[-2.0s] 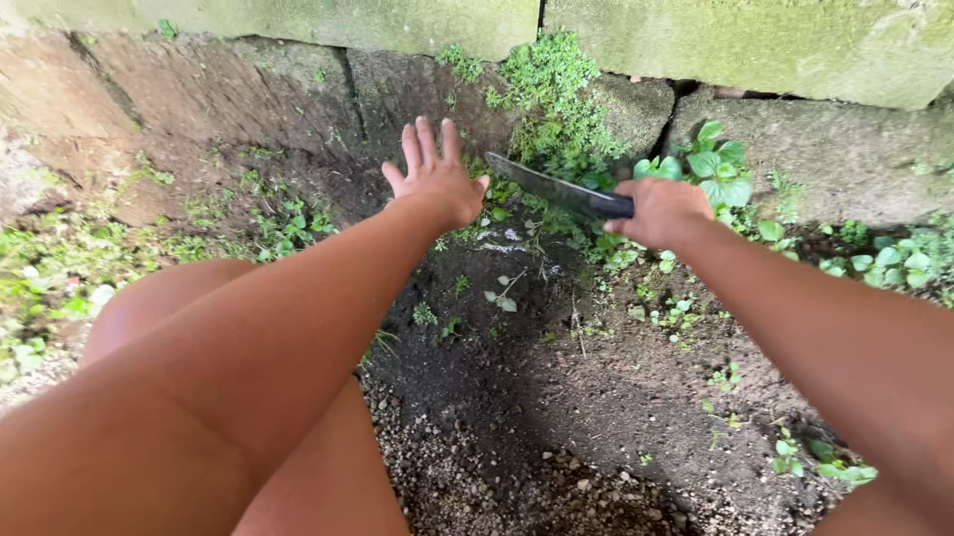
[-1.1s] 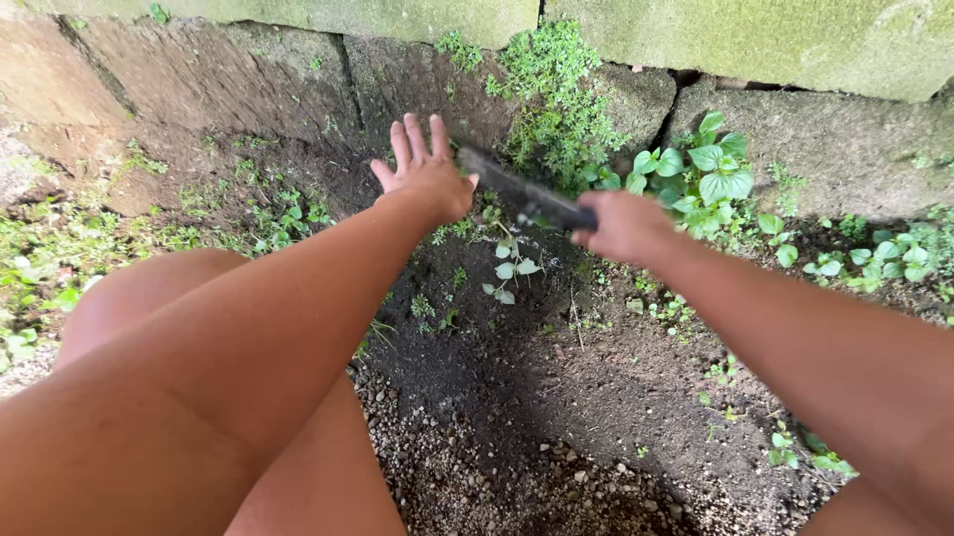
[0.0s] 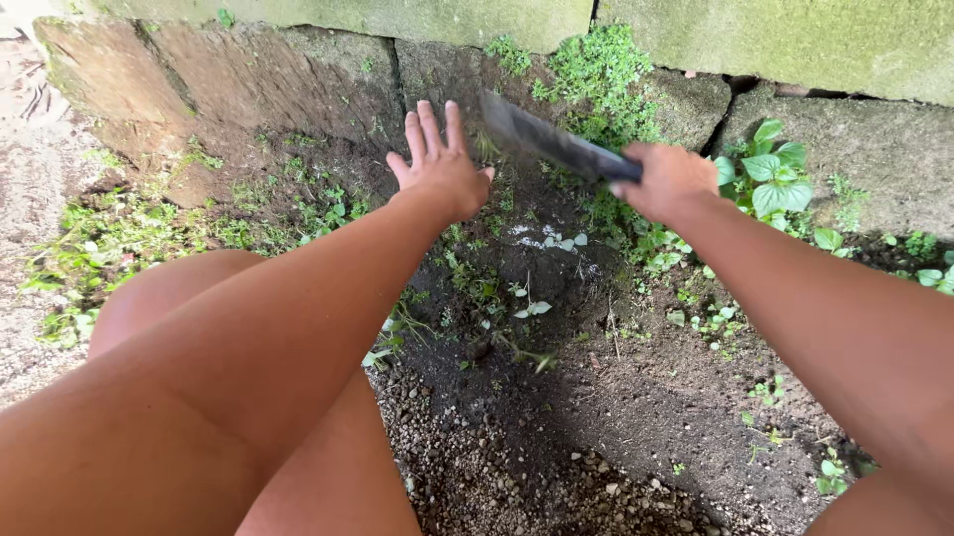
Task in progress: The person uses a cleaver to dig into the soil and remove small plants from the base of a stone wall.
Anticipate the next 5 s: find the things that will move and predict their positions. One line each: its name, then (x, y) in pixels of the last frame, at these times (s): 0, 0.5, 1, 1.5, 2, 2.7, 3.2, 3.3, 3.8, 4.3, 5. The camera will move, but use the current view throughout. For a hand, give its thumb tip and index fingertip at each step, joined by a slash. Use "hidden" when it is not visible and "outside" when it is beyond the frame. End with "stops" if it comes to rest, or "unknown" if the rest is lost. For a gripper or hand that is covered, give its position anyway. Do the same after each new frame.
metal cleaver with black handle: (558, 143) (537, 135) (543, 177) (530, 126) (568, 115) (574, 145) (567, 170) (561, 136) (561, 152) (545, 169) (540, 159)
left hand: (488, 171)/(446, 100) (488, 173)/(447, 104) (486, 174)/(443, 104) (482, 172)/(437, 101) (487, 173)/(446, 104) (511, 169)/(468, 98) (514, 168)/(473, 95) (511, 170)/(469, 99) (500, 177)/(458, 106) (494, 182)/(453, 112) (497, 186)/(457, 112)
right hand: (607, 183)/(610, 164) (584, 176)/(595, 153) (596, 213)/(603, 201) (590, 167)/(592, 137) (620, 165)/(623, 139) (627, 189)/(643, 157) (625, 210)/(636, 189) (618, 183)/(629, 152) (616, 196)/(625, 169) (594, 199)/(607, 192) (587, 199)/(597, 173)

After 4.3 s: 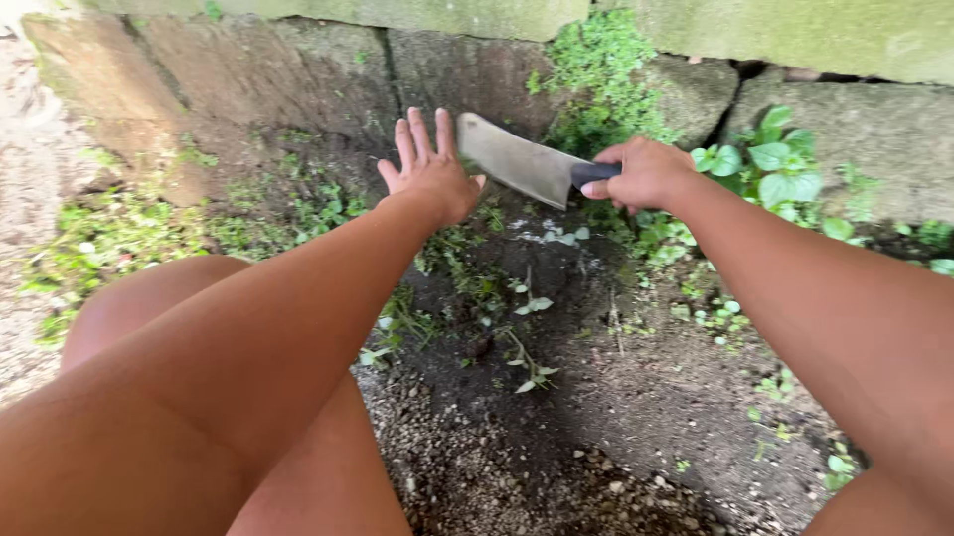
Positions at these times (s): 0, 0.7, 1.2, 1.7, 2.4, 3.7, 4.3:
metal cleaver with black handle: (534, 165) (528, 155) (624, 75) (639, 146) (662, 86) (638, 157) (679, 142)
left hand: (482, 180)/(438, 109) (485, 184)/(443, 109) (535, 173)/(495, 95) (560, 175)/(527, 91) (555, 183)/(521, 101) (546, 176)/(511, 96) (553, 180)/(520, 99)
right hand: (584, 195)/(597, 187) (577, 195)/(587, 168) (688, 150)/(698, 107) (711, 209)/(719, 171) (706, 169)/(711, 143) (718, 210)/(720, 186) (751, 205)/(761, 169)

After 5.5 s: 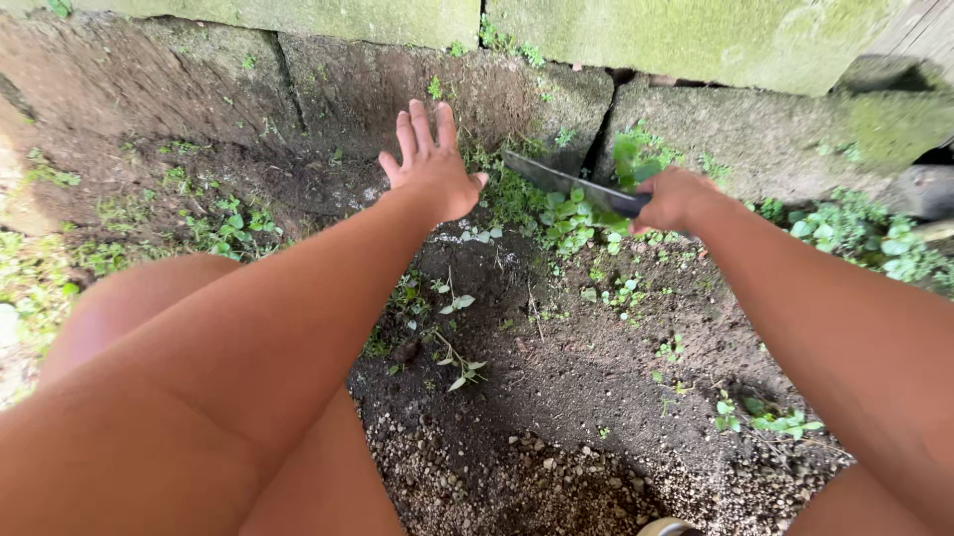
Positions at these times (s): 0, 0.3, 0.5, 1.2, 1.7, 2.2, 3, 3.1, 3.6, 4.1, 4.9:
metal cleaver with black handle: (575, 186) (571, 164) (545, 160) (567, 140) (598, 137) (593, 137) (569, 129) (562, 169) (549, 132) (542, 152) (526, 196)
left hand: (481, 176)/(439, 101) (473, 176)/(433, 99) (468, 167)/(423, 92) (497, 133)/(433, 69) (545, 148)/(490, 90) (557, 144)/(497, 91) (519, 161)/(467, 99) (516, 168)/(467, 101) (509, 179)/(456, 115) (509, 179)/(460, 117) (499, 177)/(441, 117)
right hand: (630, 233)/(633, 207) (643, 201)/(647, 177) (612, 186)/(617, 156) (627, 155)/(621, 127) (651, 149)/(639, 126) (643, 156)/(635, 130) (622, 173)/(620, 145) (613, 209)/(605, 184) (604, 167)/(597, 146) (597, 197)/(594, 186) (562, 216)/(548, 197)

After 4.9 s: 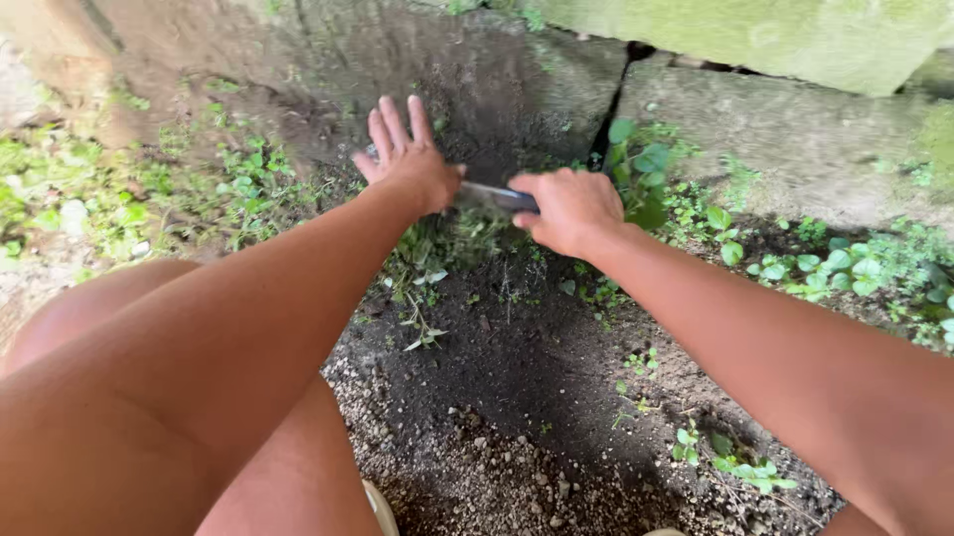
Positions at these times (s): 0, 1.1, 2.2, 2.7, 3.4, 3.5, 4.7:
metal cleaver with black handle: (486, 197) (484, 93) (499, 115) (515, 119) (557, 202) (566, 212) (673, 232)
left hand: (462, 170)/(407, 94) (444, 171)/(390, 100) (452, 170)/(397, 101) (456, 171)/(403, 99) (503, 179)/(457, 97) (504, 184)/(466, 100) (560, 233)/(543, 137)
right hand: (521, 226)/(513, 201) (538, 144)/(539, 113) (554, 150)/(553, 119) (572, 157)/(572, 131) (619, 251)/(633, 230) (617, 259)/(643, 249) (706, 312)/(720, 298)

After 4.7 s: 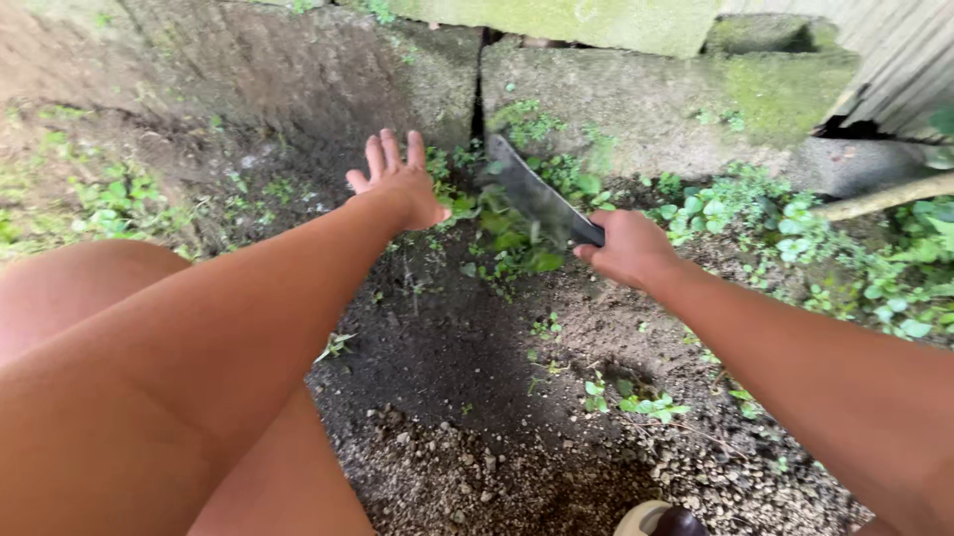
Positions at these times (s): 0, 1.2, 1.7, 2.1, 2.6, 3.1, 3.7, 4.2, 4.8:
metal cleaver with black handle: (540, 197) (520, 166) (554, 187) (557, 164) (515, 161) (532, 159) (513, 178) (522, 163) (530, 164)
bunch of small green weeds: (444, 217) (452, 251) (472, 244) (418, 233) (399, 255) (340, 318) stops
left hand: (446, 215)/(410, 132) (451, 225)/(431, 175) (489, 251)/(480, 214) (404, 219)/(402, 212) (420, 202)/(403, 176) (412, 233)/(423, 211) (404, 209)/(397, 197) (430, 214)/(416, 203) (445, 223)/(425, 217)
right hand: (579, 256)/(587, 243) (563, 220)/(585, 207) (596, 234)/(611, 212) (596, 219)/(612, 203) (564, 217)/(573, 207) (578, 211)/(591, 194) (556, 221)/(568, 194) (572, 214)/(582, 187) (573, 212)/(583, 188)

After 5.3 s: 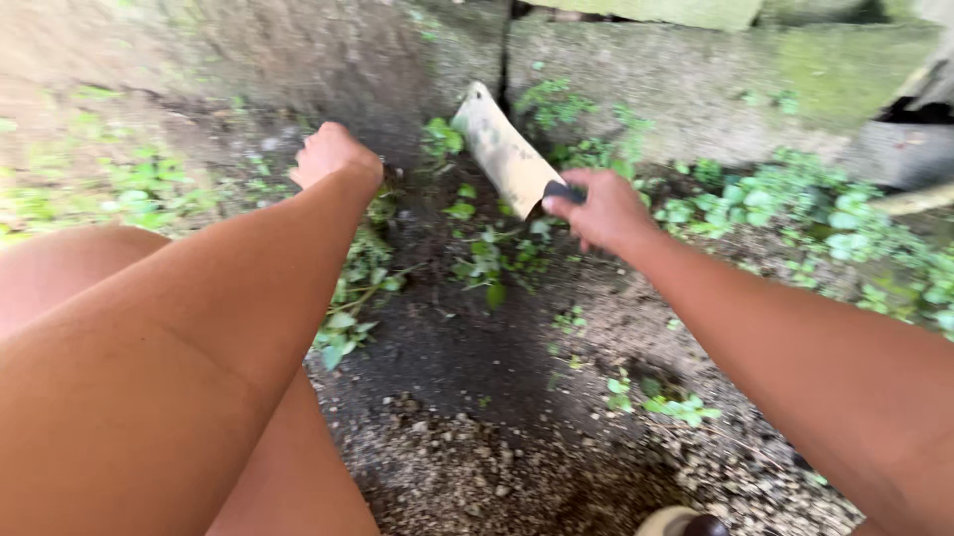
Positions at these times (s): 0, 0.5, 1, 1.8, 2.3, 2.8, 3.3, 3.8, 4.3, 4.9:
metal cleaver with black handle: (510, 155) (462, 134) (480, 164) (473, 192) (458, 164) (408, 161) (448, 163) (590, 120) (599, 125) (580, 145)
left hand: (356, 157)/(339, 145) (331, 175)/(310, 151) (370, 184)/(355, 167) (396, 189)/(384, 168) (383, 199)/(356, 169) (363, 195)/(338, 169) (386, 192)/(361, 155) (493, 181)/(472, 110) (475, 186)/(452, 120) (476, 189)/(457, 126)
right hand: (546, 206)/(557, 179) (511, 190)/(518, 156) (520, 220)/(522, 187) (534, 228)/(528, 202) (519, 205)/(511, 181) (477, 198)/(468, 165) (508, 204)/(505, 170) (654, 175)/(662, 134) (663, 174)/(672, 139) (638, 187)/(651, 156)

